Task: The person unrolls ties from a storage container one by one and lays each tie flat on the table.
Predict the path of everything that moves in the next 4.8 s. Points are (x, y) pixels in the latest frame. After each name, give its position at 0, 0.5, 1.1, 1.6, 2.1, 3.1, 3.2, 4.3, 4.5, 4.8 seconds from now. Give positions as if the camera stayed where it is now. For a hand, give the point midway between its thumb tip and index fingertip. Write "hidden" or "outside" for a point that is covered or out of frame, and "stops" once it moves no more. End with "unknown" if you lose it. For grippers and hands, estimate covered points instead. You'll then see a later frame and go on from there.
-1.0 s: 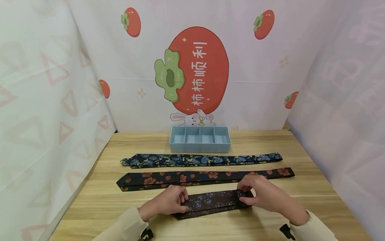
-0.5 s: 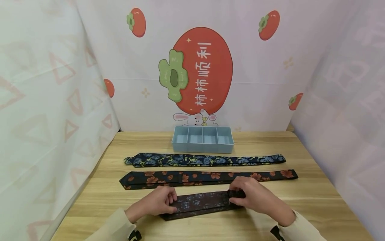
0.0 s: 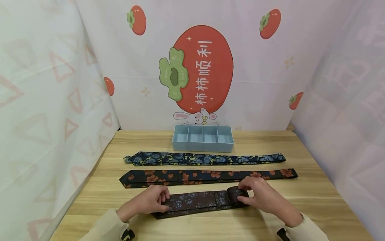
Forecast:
brown tie with small blue flowers: (202, 202) (200, 202) (203, 201) (208, 201) (208, 201) (211, 200) (211, 200) (207, 201) (208, 200) (210, 201)
left hand: (169, 205) (168, 205) (168, 205) (169, 205) (168, 205) (168, 204) (169, 204) (159, 205) stops
right hand: (238, 196) (226, 195) (238, 194) (254, 192) (244, 191) (263, 192) (263, 191) (255, 195) (263, 194) (272, 195)

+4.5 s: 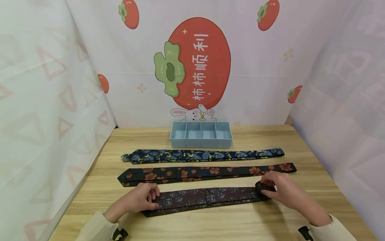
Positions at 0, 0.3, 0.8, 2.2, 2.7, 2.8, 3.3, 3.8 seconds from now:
left hand: (159, 203) (158, 203) (159, 204) (153, 203) (146, 204) stops
right hand: (262, 190) (271, 190) (259, 188) (268, 190) (271, 188) (275, 187) (280, 185) (278, 187)

